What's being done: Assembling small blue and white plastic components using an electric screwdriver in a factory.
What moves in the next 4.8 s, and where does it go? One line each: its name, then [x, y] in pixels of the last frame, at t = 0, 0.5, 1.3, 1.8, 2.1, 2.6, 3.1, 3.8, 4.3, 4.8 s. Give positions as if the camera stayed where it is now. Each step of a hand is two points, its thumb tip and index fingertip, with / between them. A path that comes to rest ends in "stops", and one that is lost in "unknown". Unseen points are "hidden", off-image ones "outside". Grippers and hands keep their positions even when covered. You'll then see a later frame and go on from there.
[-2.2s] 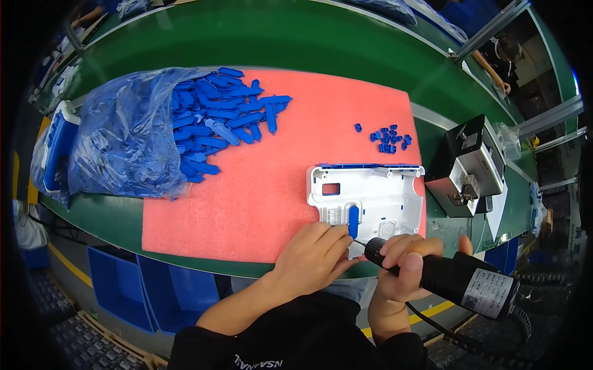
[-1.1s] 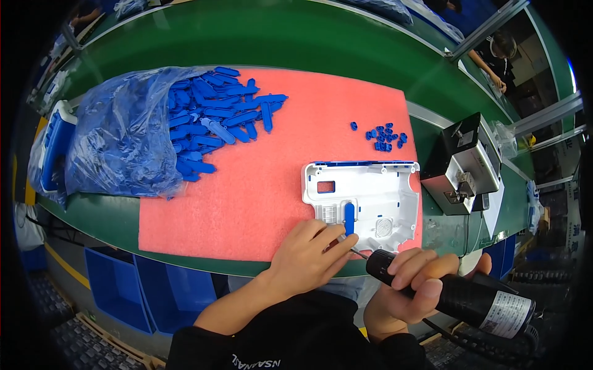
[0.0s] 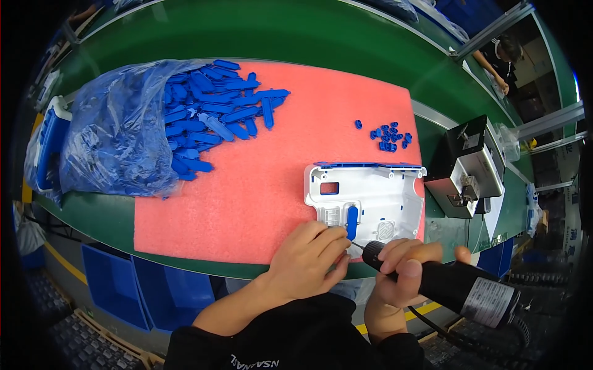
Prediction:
black electric screwdriver: [443, 280] [464, 260] [483, 223] [499, 197] [498, 203] [494, 162] stops
white and blue plastic housing: [366, 205] [369, 202] [267, 5] [88, 46] stops
white and blue plastic housing: [52, 143] [52, 143] [52, 143] [51, 140] [32, 137] [310, 228] [348, 222] [338, 202] [342, 201] [340, 209]
long blue plastic strip: [352, 222] [353, 215] [270, 109] [190, 21] stops
left hand: [341, 256]/[344, 242] [336, 252]/[345, 237] [252, 36]/[256, 21] [60, 150]/[49, 121] unknown
right hand: [406, 264]/[459, 241] [455, 240]/[481, 212] [464, 211]/[480, 206] [475, 193]/[494, 201] [487, 208]/[495, 208] [386, 135]/[384, 127] [368, 123]/[366, 115] [330, 217]/[334, 215] [326, 229]/[330, 222] [356, 232]/[358, 225]

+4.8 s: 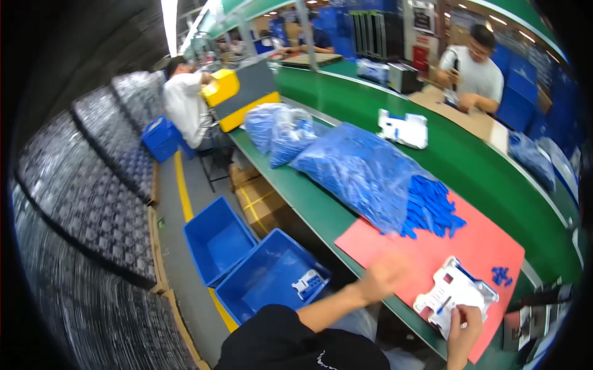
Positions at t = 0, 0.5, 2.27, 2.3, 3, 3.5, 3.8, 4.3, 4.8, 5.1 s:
black electric screwdriver: [542, 298] [542, 298] [542, 298] [549, 289] hidden [513, 302] [507, 295] [503, 296] hidden hidden
long blue plastic strip: hidden hidden [438, 301] [437, 301] [445, 305] stops
left hand: [402, 273]/[405, 264] [402, 238]/[408, 231] [419, 319]/[429, 315] [419, 318]/[428, 315] [427, 328]/[438, 316] stops
right hand: [455, 316]/[459, 311] [466, 341]/[466, 338] [539, 313]/[551, 310] [541, 301]/[551, 295] unknown

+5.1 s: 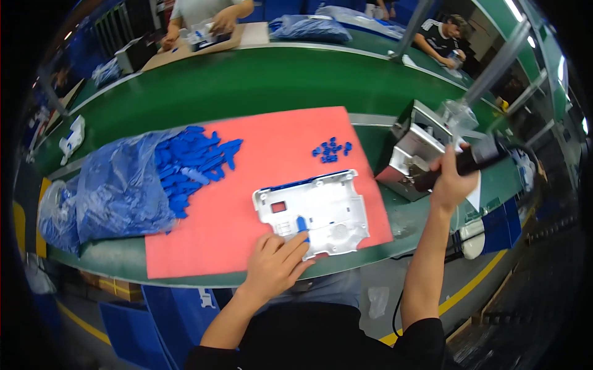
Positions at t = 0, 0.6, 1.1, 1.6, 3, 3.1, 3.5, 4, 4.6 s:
black electric screwdriver: [463, 163] [379, 229] [377, 228] [377, 224] [400, 238] [391, 234] [373, 222] [386, 232] [468, 158]
white and blue plastic housing: [312, 215] [315, 215] [315, 215] [316, 215] [314, 214] [316, 215] [315, 215] [325, 212] [314, 217]
long blue plastic strip: [303, 228] [307, 228] [307, 229] [308, 229] [306, 228] [308, 230] [308, 229] [316, 229] [304, 232]
left hand: [307, 261]/[301, 246] [315, 263]/[310, 248] [315, 263]/[311, 248] [315, 264]/[311, 246] [313, 265]/[308, 247] [315, 268]/[309, 248] [315, 265]/[309, 248] [323, 265]/[317, 248] [303, 265]/[295, 249]
right hand: [448, 149]/[459, 144] [357, 215]/[393, 181] [357, 215]/[391, 182] [356, 210]/[393, 178] [400, 224]/[427, 188] [385, 218]/[420, 182] [359, 211]/[394, 175] [353, 219]/[371, 205] [453, 140]/[465, 140]

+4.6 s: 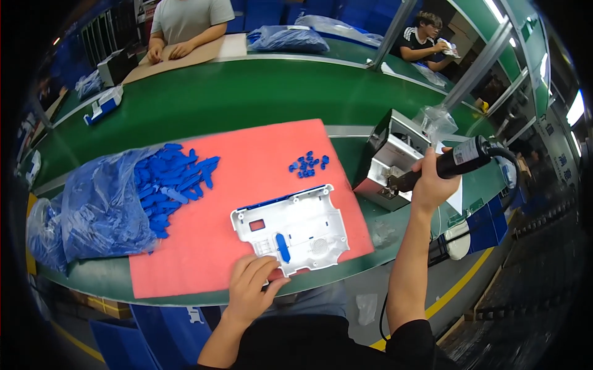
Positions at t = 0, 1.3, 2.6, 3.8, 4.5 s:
black electric screwdriver: [445, 165] [341, 247] [359, 272] [327, 286] [434, 205]
left hand: [285, 279]/[274, 264] [302, 276]/[289, 266] [290, 279]/[281, 263] [292, 282]/[283, 264] [293, 273]/[294, 261]
right hand: [429, 148]/[442, 146] [314, 231]/[325, 228] [346, 261]/[387, 222] [319, 282]/[349, 259] [427, 190]/[443, 173]

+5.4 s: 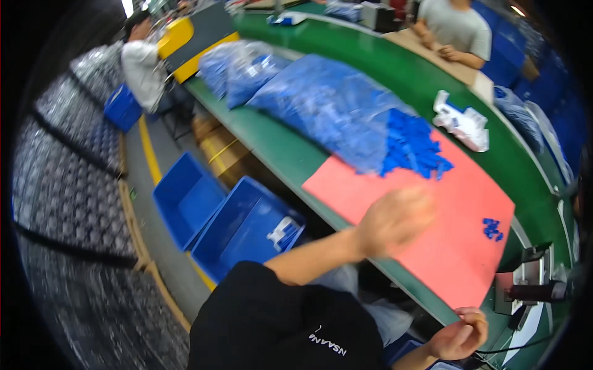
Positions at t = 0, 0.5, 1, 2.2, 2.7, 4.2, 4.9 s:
white and blue plastic housing: [284, 233] [284, 233] [284, 233] [284, 237] [231, 227] hidden hidden
large blue plastic bin: [246, 229] [248, 242] [254, 243] [247, 236] stops
left hand: [416, 222]/[427, 211] [263, 290]/[264, 287] [270, 276]/[270, 278] [291, 248]/[289, 250] [234, 252]/[232, 246] [318, 279]/[320, 284] [368, 256]/[369, 260]

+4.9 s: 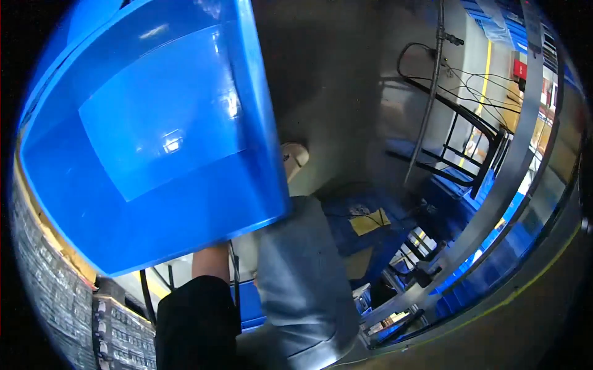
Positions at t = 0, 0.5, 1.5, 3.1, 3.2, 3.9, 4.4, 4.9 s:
white and blue plastic housing: hidden hidden [399, 369] [399, 369] [392, 367] outside stops
left hand: [289, 207]/[286, 208] [278, 216]/[275, 217] outside outside outside [428, 364]/[433, 360] [439, 338]/[446, 337] outside

